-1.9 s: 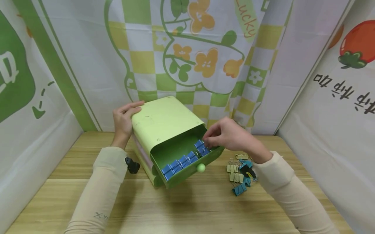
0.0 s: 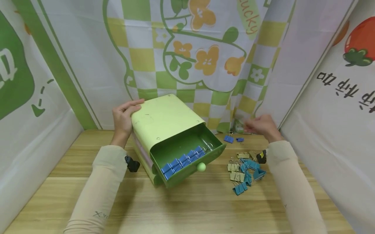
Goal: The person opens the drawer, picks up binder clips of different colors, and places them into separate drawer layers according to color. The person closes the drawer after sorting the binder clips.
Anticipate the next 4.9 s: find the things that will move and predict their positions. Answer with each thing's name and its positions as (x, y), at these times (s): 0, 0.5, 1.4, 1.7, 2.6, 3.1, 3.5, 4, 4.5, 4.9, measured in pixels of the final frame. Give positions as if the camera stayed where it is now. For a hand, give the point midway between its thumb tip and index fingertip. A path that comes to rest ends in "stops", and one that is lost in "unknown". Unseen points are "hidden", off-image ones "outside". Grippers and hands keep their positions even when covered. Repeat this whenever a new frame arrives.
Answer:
blue binder clip: (240, 140) (240, 140) (237, 140) (234, 135) (219, 127) (187, 144) (177, 153) stops
right hand: (238, 124) (239, 134) (236, 139) (232, 133) (219, 123) (187, 136) (178, 142) (204, 118) (225, 125) (225, 132)

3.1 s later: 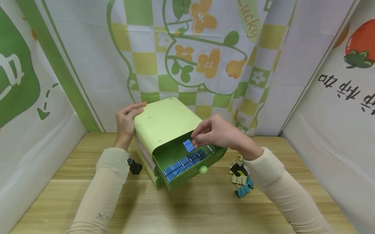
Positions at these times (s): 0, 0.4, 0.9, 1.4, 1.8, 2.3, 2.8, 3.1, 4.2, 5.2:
blue binder clip: (189, 146) (178, 155) stops
blue binder clip: (231, 141) (231, 141) (231, 141) (231, 141) (231, 141) (230, 142) (226, 143) (222, 134) (213, 130) (203, 145)
right hand: (189, 138) (180, 144) (205, 121) (227, 128) (227, 134) (226, 138) (223, 140) (221, 133) (211, 127) (201, 142)

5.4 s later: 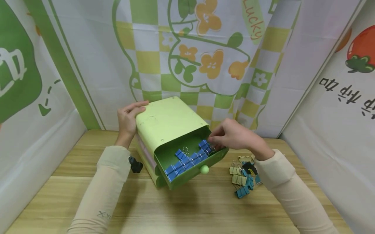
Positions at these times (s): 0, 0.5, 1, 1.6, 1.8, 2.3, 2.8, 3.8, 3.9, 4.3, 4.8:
green top drawer with round knob: (191, 158) (191, 158) (191, 158) (191, 158) (191, 158) (189, 156) (185, 148) (182, 142) stops
left hand: (142, 104) (142, 104) (142, 104) (143, 104) (142, 104) (143, 104) (142, 104) (142, 104) (139, 103) (143, 116) (163, 139)
right hand: (204, 142) (203, 137) (208, 140) (201, 176) (200, 176) (194, 167) (185, 156) (184, 156) (186, 158) (184, 160) (178, 160)

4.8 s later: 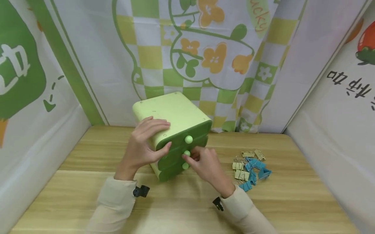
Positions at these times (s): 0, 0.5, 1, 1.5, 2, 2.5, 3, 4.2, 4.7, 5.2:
green middle drawer with round knob: (182, 153) (183, 154) (185, 157) (187, 161) (190, 165) stops
teal binder clip: (246, 187) (246, 187) (246, 187) (246, 187) (246, 187) (246, 187) (245, 187) (232, 148) (207, 150) (183, 167)
right hand: (180, 156) (181, 157) (186, 162) (192, 172) (196, 180) (235, 168) (234, 179) (233, 143) (209, 143) (186, 157)

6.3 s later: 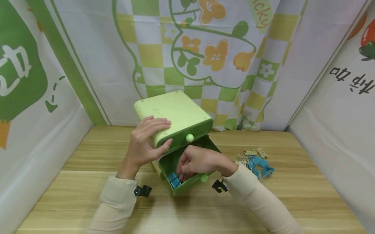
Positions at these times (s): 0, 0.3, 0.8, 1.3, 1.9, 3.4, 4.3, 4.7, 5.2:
teal binder clip: (256, 175) (256, 175) (256, 175) (256, 175) (255, 176) (241, 165) (212, 149) (198, 155) (189, 167)
right hand: (175, 171) (178, 167) (210, 149) (238, 155) (243, 168) (240, 157) (212, 142) (198, 149) (188, 159)

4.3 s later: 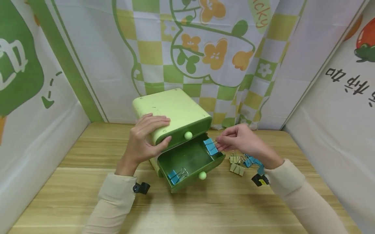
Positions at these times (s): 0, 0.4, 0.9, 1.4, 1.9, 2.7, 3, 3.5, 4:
teal binder clip: (211, 147) (197, 153) (188, 165) (181, 172) stops
right hand: (210, 140) (197, 147) (186, 157) (180, 162) (181, 162) (219, 147) (230, 147) (238, 151) (237, 156)

